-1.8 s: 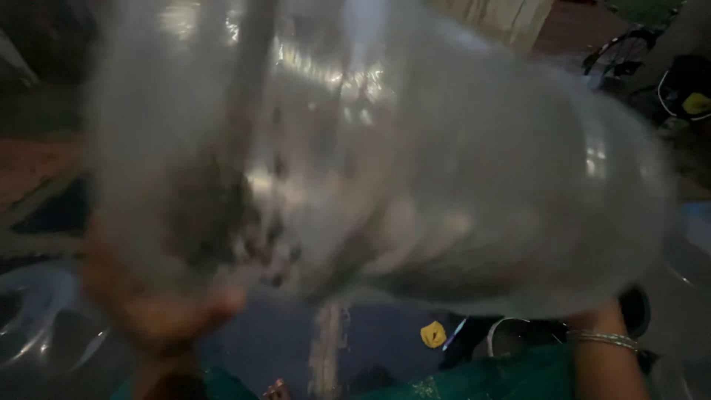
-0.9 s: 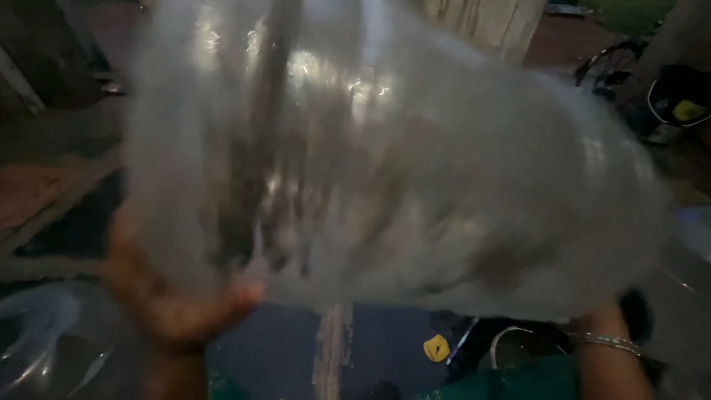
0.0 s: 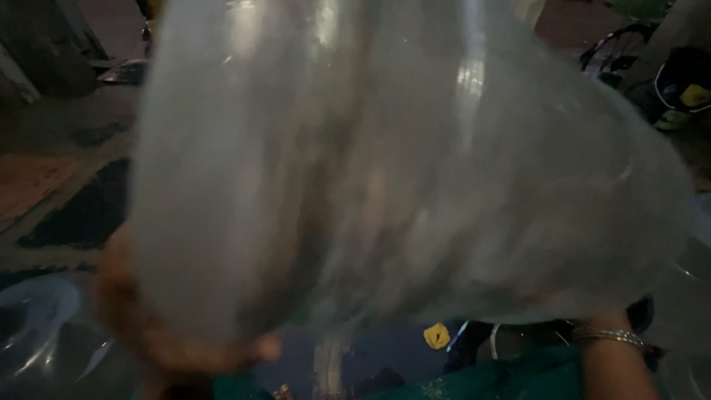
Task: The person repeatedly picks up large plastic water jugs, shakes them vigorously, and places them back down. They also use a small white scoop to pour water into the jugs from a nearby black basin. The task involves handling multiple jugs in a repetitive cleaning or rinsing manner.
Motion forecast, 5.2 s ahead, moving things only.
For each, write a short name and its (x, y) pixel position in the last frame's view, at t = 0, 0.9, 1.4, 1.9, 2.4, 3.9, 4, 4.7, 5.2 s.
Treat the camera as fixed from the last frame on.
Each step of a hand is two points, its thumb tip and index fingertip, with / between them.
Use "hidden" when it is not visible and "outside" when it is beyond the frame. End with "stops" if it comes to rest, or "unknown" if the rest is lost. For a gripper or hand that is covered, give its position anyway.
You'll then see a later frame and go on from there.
large clear plastic water jug: (394, 172) (352, 274) (353, 281) (356, 284) (352, 279) (353, 294) (354, 277) (354, 255) (390, 184)
left hand: (270, 268)/(199, 167) (260, 224)/(224, 235) (263, 229)/(229, 240) (266, 231)/(241, 247) (266, 229)/(230, 240) (271, 232)/(234, 246) (264, 229)/(228, 236) (263, 226)/(219, 226) (192, 243)/(169, 172)
right hand: (606, 206)/(577, 198) (479, 246)/(475, 266) (485, 245)/(487, 266) (481, 247)/(480, 271) (484, 245)/(470, 265) (484, 253)/(477, 271) (490, 241)/(478, 257) (495, 237)/(477, 251) (586, 179)/(553, 179)

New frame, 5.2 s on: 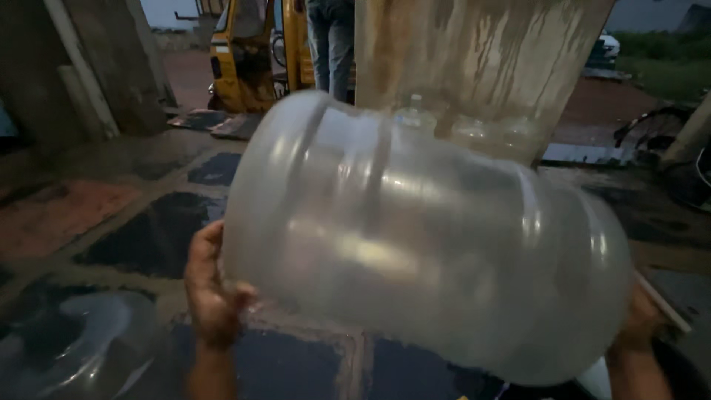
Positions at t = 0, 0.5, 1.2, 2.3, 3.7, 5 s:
large clear plastic water jug: (422, 239) (387, 342) (409, 295) (409, 354) (418, 334) (378, 316)
left hand: (254, 280)/(237, 216) (313, 281)/(273, 286) (304, 267)/(274, 255) (349, 284)/(320, 278) (347, 285)/(322, 284) (281, 273)/(245, 278)
right hand: (617, 247)/(583, 245) (526, 310)/(531, 341) (591, 301)/(566, 318) (556, 379)/outside (546, 333)/(533, 341) (520, 289)/(515, 307)

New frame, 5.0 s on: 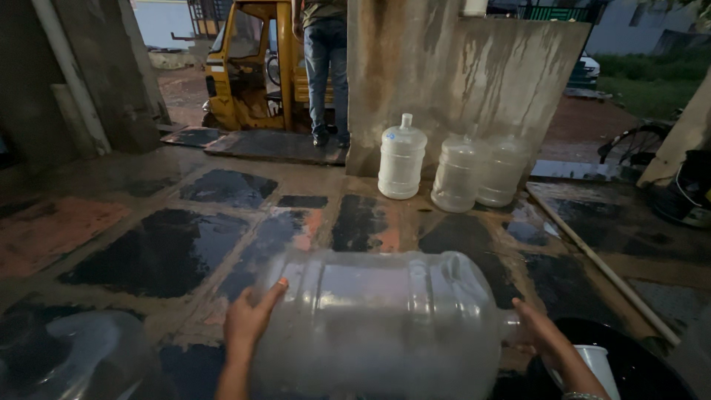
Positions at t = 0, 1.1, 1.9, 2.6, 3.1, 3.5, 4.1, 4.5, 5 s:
left hand: (283, 286)/(246, 292) (290, 291)/(252, 299) (288, 284)/(246, 279) (294, 283)/(278, 282) (289, 281)/(255, 283) (294, 288)/(264, 299) (296, 286)/(259, 294) stops
right hand: (516, 300)/(512, 318) (506, 314)/(502, 343) (528, 294)/(513, 309) (530, 290)/(538, 307) (528, 292)/(523, 311) (521, 293)/(522, 315) (507, 298)/(511, 331) (505, 299)/(501, 330) (507, 294)/(503, 319)

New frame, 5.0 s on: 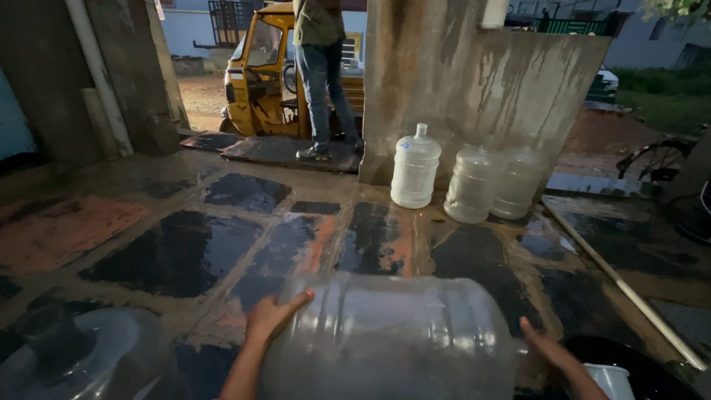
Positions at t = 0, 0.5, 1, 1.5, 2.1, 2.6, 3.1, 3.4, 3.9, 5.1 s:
large clear plastic water jug: (389, 347) (416, 279) (397, 328) (396, 329) (393, 330) (394, 331) (389, 344) (417, 257) (415, 322) (406, 354)
left hand: (310, 295)/(276, 299) (315, 303)/(292, 268) (308, 295)/(289, 303) (308, 294)/(290, 304) (307, 292)/(275, 300) (307, 293)/(286, 302) (313, 295)/(275, 299) (283, 284)/(274, 244) (320, 286)/(283, 281) (321, 295)/(293, 304)
right hand: (525, 311)/(520, 337) (578, 288)/(551, 291) (520, 305)/(524, 325) (516, 308)/(525, 325) (516, 308)/(530, 332) (514, 309)/(527, 335) (512, 324)/(521, 341) (598, 294)/(566, 287) (562, 317)/(544, 329) (548, 328)/(548, 353)

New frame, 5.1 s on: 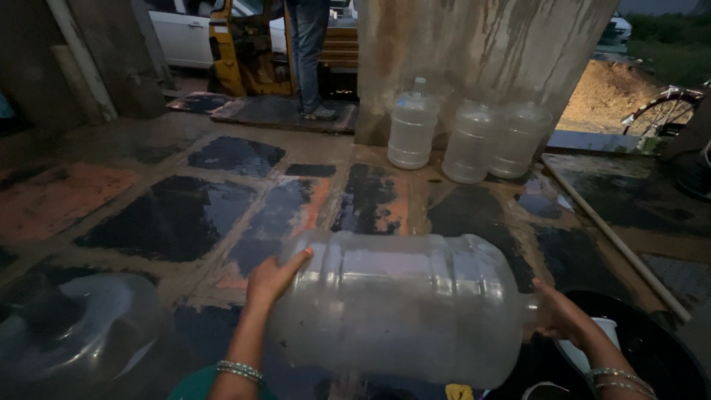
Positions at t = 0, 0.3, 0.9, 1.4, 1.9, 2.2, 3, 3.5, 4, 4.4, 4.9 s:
large clear plastic water jug: (397, 308) (396, 309) (395, 309) (392, 311) (391, 310) (390, 311) (387, 313) (388, 316) (388, 307) (387, 258) (405, 230)
left hand: (309, 253)/(282, 263) (309, 256)/(282, 266) (308, 255)/(284, 266) (310, 255)/(283, 265) (310, 256)/(279, 271) (309, 256)/(279, 271) (307, 257)/(276, 273) (309, 258)/(280, 276) (310, 259)/(278, 272) (296, 232)/(260, 219) (302, 262)/(272, 226)
right hand: (538, 280)/(536, 303) (536, 281)/(537, 303) (534, 284)/(529, 306) (531, 285)/(522, 312) (528, 287)/(522, 317) (526, 288)/(519, 316) (521, 290)/(516, 318) (519, 297)/(518, 327) (523, 298)/(526, 329) (554, 259)/(543, 270) (600, 252)/(574, 255)

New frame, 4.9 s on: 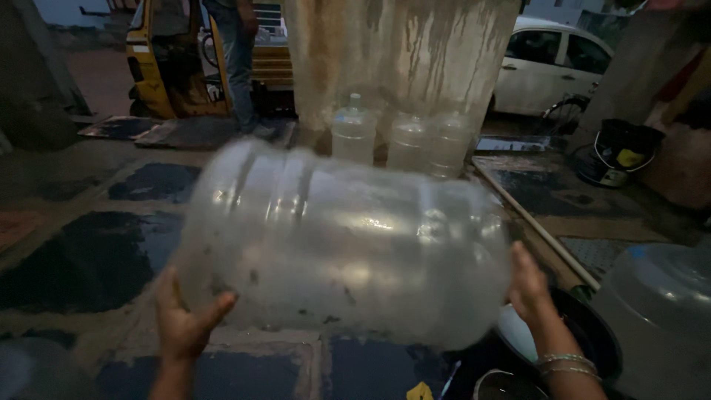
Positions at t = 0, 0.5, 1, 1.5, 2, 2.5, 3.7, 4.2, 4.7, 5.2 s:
large clear plastic water jug: (344, 247) (337, 261) (334, 254) (332, 232) (350, 315) (333, 220) (342, 256) (342, 227) (340, 252) (329, 246)
left hand: (234, 296)/(201, 259) (205, 295)/(196, 259) (228, 290)/(184, 256) (158, 283)/(179, 253) (253, 278)/(215, 288) (152, 289)/(149, 242) (236, 299)/(182, 253) (202, 296)/(187, 245) (240, 306)/(187, 280) (179, 296)/(193, 261)
right hand: (520, 247)/(501, 251) (515, 242)/(496, 247) (509, 257)/(489, 266) (536, 236)/(512, 237) (500, 272)/(490, 288) (551, 243)/(533, 236) (534, 246)/(500, 250) (554, 235)/(521, 237) (505, 255)/(491, 265) (531, 253)/(510, 248)

